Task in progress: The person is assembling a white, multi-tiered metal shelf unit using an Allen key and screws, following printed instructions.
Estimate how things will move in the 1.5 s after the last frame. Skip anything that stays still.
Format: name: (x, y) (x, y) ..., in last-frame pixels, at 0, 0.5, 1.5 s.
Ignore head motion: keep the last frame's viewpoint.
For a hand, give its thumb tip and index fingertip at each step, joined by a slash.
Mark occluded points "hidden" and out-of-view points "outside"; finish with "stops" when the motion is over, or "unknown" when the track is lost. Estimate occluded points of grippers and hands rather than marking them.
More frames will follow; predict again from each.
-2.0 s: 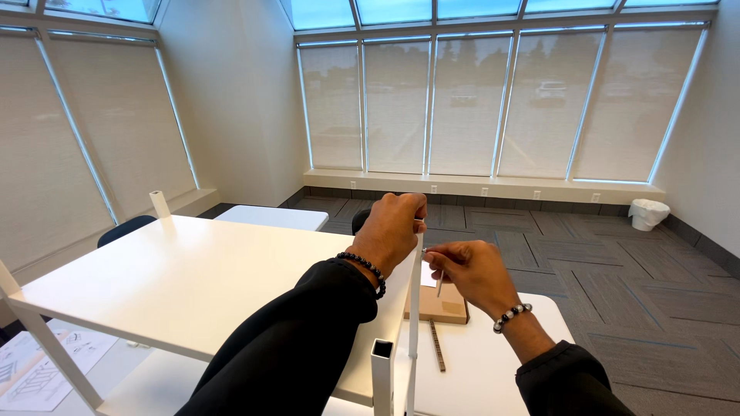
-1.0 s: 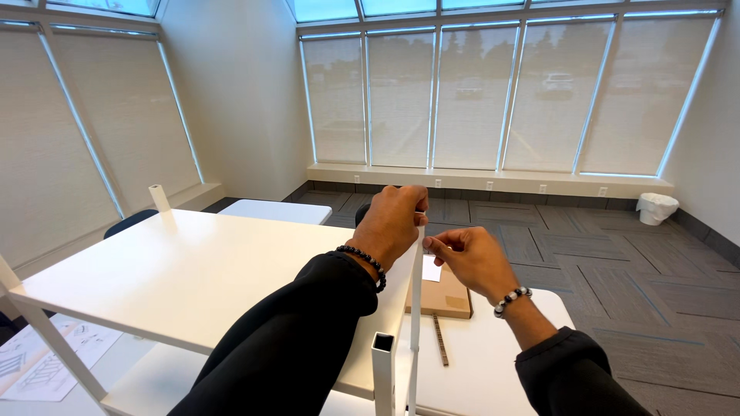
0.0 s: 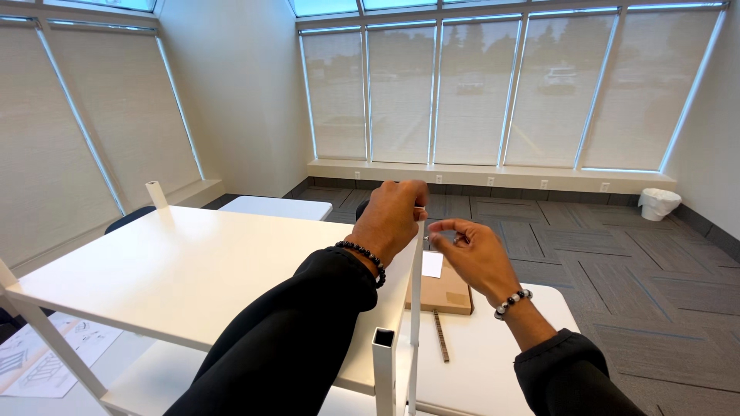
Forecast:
silver Allen key: (444, 237) (454, 242) (620, 354)
silver screw: (425, 237) (428, 238) (572, 383)
left hand: (416, 216)/(425, 209) (418, 214)/(426, 209) (543, 400)/(544, 400)
right hand: (433, 245)/(430, 237) (432, 245)/(435, 243) (627, 368)/(606, 343)

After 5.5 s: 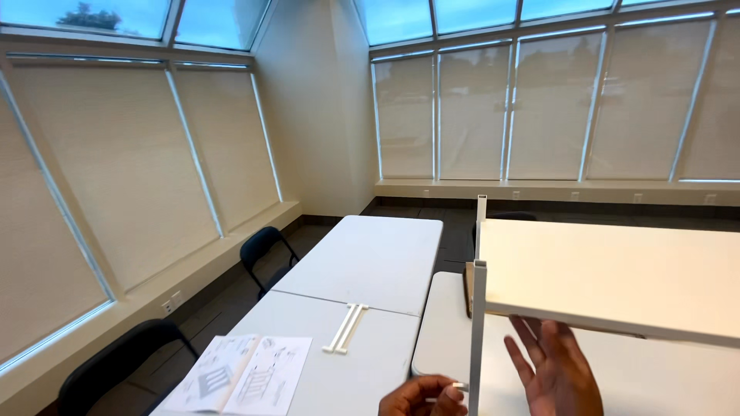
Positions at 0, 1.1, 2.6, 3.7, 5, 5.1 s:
silver Allen key: hidden (474, 310) (476, 310) (461, 286) (462, 298) (464, 299)
silver screw: hidden (482, 311) (485, 309) (473, 299) stops
right hand: (546, 331)/(539, 321) (535, 297)/(529, 297) (534, 298)/(533, 298) (524, 293)/(521, 295) (521, 291)/(515, 296) (523, 292)/(515, 298)

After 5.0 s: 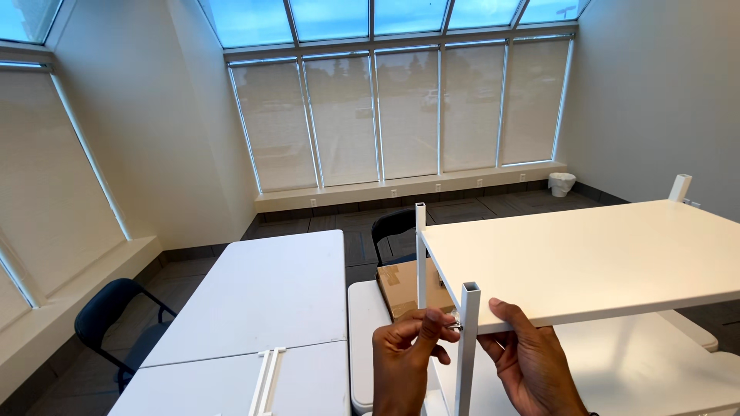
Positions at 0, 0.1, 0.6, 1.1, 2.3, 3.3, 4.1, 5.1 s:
silver Allen key: (446, 327) (448, 328) (454, 356) (433, 363) outside hidden hidden hidden
left hand: (438, 307)/(459, 331) (439, 313)/(459, 329) (451, 337)/(467, 352) (461, 351)/(459, 346) outside (481, 342)/(468, 320) (465, 323)/(472, 335) (468, 314)/(472, 335)
right hand: (494, 300)/(487, 307) (495, 301)/(488, 309) (496, 303)/(489, 308) (498, 304)/(492, 309) outside (523, 324)/(520, 323) (491, 303)/(494, 296) (493, 302)/(495, 304)

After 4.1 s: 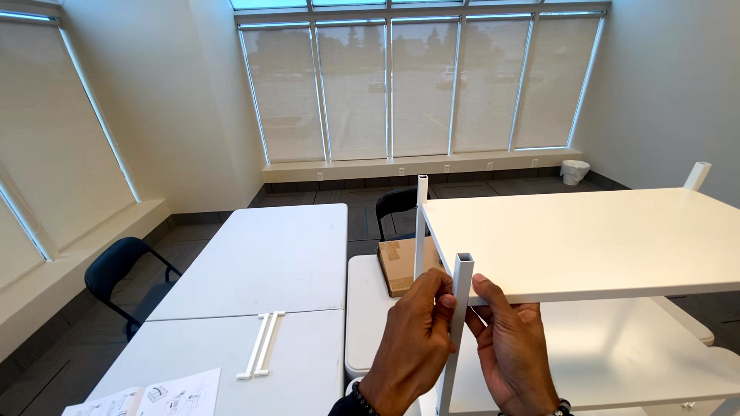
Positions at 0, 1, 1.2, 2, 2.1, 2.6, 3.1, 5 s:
silver screw: hidden hidden hidden (450, 297) (449, 298) (446, 300) (450, 351) outside
left hand: (446, 294)/(451, 306) (449, 285)/(452, 307) (444, 275)/(439, 321) (451, 306)/(449, 307) (450, 298)/(448, 313) (431, 282)/(434, 326) (433, 325)/(444, 375) unknown
right hand: (475, 278)/(480, 272) (478, 277)/(479, 279) (478, 279)/(471, 287) (478, 279)/(480, 272) (478, 279)/(481, 271) (481, 280)/(475, 284) (490, 368)/(503, 361) outside

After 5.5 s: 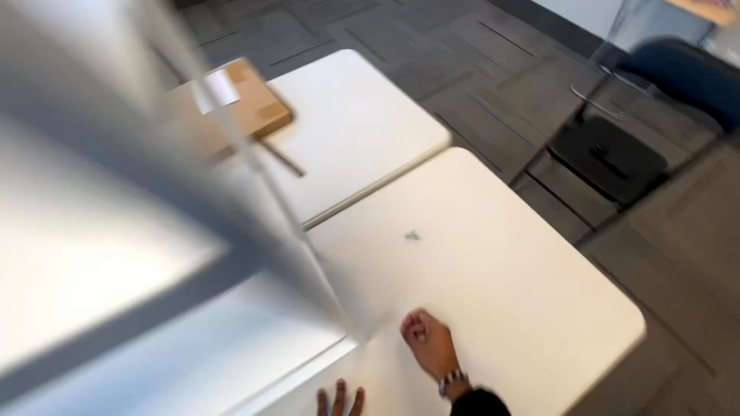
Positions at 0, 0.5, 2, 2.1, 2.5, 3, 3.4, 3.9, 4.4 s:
right hand: (420, 331)/(422, 335) (337, 393)/(339, 395) unknown

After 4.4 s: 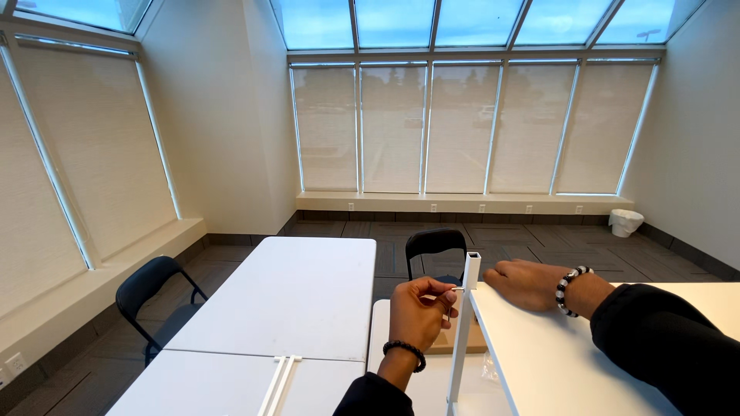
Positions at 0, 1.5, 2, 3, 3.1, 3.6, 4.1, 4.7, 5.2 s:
silver Allen key: (451, 290) hidden (453, 307) (452, 300) (453, 297) (452, 299) (454, 294) (456, 277) (455, 292)
left hand: (459, 291)/(459, 292) (447, 287)/(464, 312) (449, 292)/(459, 315) (449, 304)/(459, 321) (456, 298)/(466, 311) (444, 285)/(466, 309) (453, 289)/(465, 303) (455, 271)/(465, 274) (456, 292)/(467, 302)
right hand: (488, 272)/(512, 287) (486, 273)/(514, 287) (481, 263)/(498, 293) (484, 274)/(511, 284) stops

